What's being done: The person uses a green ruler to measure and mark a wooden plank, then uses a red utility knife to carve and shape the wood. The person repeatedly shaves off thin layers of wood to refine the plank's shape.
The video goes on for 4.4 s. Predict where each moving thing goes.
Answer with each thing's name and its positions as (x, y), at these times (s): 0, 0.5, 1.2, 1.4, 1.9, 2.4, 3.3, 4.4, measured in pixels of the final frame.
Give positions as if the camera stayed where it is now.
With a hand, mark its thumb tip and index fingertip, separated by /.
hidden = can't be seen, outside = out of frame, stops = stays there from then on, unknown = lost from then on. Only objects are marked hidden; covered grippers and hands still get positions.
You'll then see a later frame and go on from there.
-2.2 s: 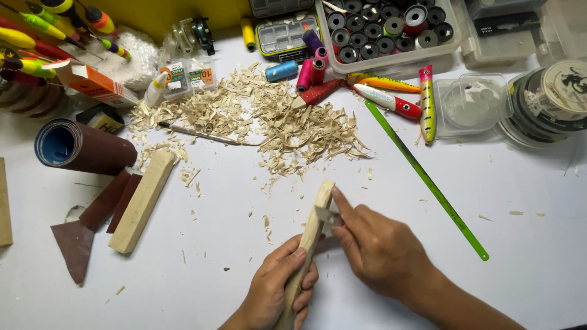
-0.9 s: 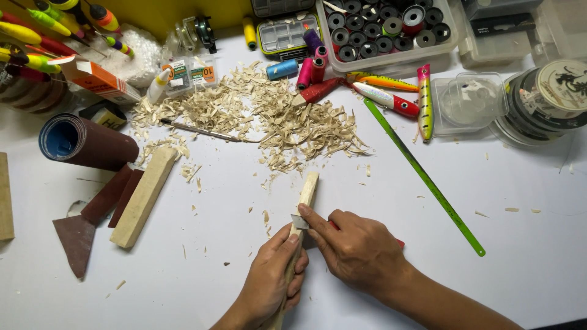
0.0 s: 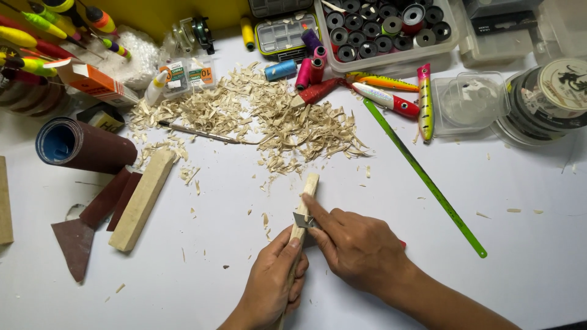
tapered carved wooden piece: (296, 242) (297, 240) (301, 243) (302, 241) (304, 242) (302, 243) (307, 252) (306, 241)
red utility knife: (319, 225) (321, 214) (329, 223) (326, 221) (330, 219) (325, 214) (334, 201) (333, 213)
left hand: (298, 237)/(314, 242) (300, 239)/(317, 238) (305, 243)/(321, 224) (304, 241)/(323, 227) (306, 245)/(324, 228) (306, 242)/(325, 235) (310, 251)/(325, 230) (306, 250)/(323, 226)
right hand: (314, 231)/(308, 197) (317, 223)/(313, 186) (326, 230)/(322, 188) (324, 230)/(317, 194) (327, 228)/(322, 188) (324, 224)/(315, 194) (332, 214)/(324, 181) (333, 222)/(329, 183)

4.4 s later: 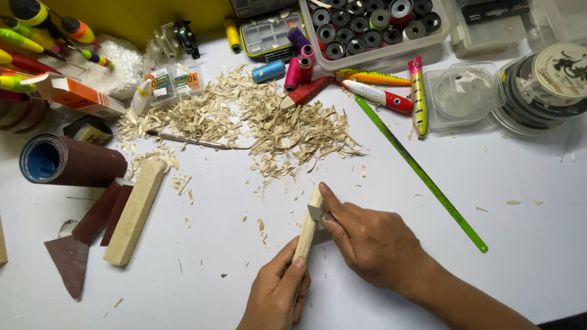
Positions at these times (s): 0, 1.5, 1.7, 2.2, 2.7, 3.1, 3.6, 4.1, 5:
tapered carved wooden piece: (302, 248) (296, 246) (297, 247) (300, 249) (295, 244) (291, 244) (289, 243) (290, 243) (296, 246)
red utility knife: (328, 217) (325, 217) (325, 217) (328, 205) (315, 245) (315, 237) (310, 230) (311, 226) (324, 229)
left hand: (302, 257)/(319, 231) (297, 255)/(315, 233) (296, 254)/(314, 231) (298, 257)/(316, 239) (304, 252)/(314, 239) (305, 255)/(312, 240) (303, 259)/(304, 235) (302, 261)/(297, 230) (309, 268)/(301, 233)
right hand: (329, 226)/(322, 187) (324, 226)/(317, 191) (324, 226)/(316, 192) (329, 216)/(321, 186) (313, 253)/(308, 209) (311, 243)/(303, 211) (310, 237)/(303, 204) (313, 233)/(303, 205) (319, 237)/(317, 194)

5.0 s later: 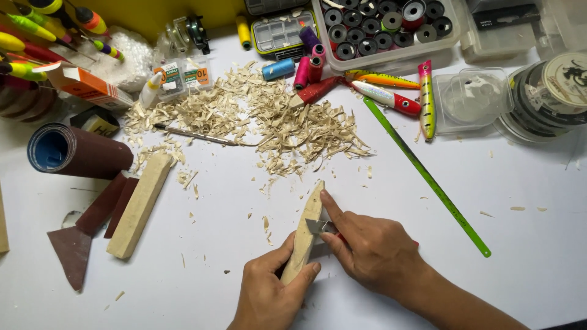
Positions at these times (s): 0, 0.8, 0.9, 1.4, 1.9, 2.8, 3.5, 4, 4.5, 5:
tapered carved wooden piece: (302, 246) (298, 246) (300, 245) (311, 254) (311, 253) (315, 263) (308, 251) stops
red utility knife: (331, 229) (325, 220) (331, 219) (343, 199) (340, 219) (345, 211) (343, 219) (336, 216) stops
left hand: (315, 267)/(307, 233) (311, 270)/(302, 234) (312, 271)/(302, 234) (321, 280)/(310, 245) (320, 278)/(313, 240) (323, 289)/(319, 255) (310, 278)/(309, 259) (310, 277)/(305, 257) (313, 278)/(309, 262) (311, 279)/(308, 265)
right hand: (325, 237)/(326, 194) (325, 229)/(318, 197) (326, 227)/(323, 190) (347, 206)/(338, 177) (338, 225)/(334, 188) (350, 217)/(336, 194) (341, 226)/(335, 187) (333, 224)/(330, 191) (331, 225)/(329, 188) (328, 222)/(328, 191)

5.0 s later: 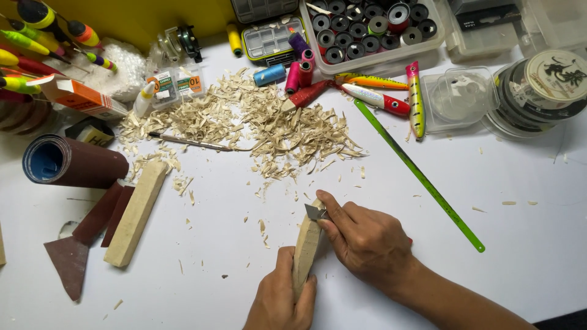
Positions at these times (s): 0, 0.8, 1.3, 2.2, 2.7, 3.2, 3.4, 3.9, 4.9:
red utility knife: (327, 216) (355, 221) (351, 226) (353, 230) (343, 247) (353, 238) (352, 240) (356, 248) (366, 253)
left hand: (308, 279)/(305, 266) (314, 275)/(309, 263) (311, 261)/(310, 268) (313, 265)/(310, 272) (308, 260)/(310, 262) (315, 264)/(306, 274) (315, 263)/(306, 273) (314, 263)/(309, 276) (316, 268)/(313, 279)
right hand: (323, 222)/(321, 192) (338, 225)/(333, 186) (339, 206)/(347, 228) (337, 210)/(345, 236) (327, 227)/(347, 250) (335, 204)/(344, 231) (333, 205)/(345, 232) (331, 210)/(340, 238) (335, 215)/(345, 244)

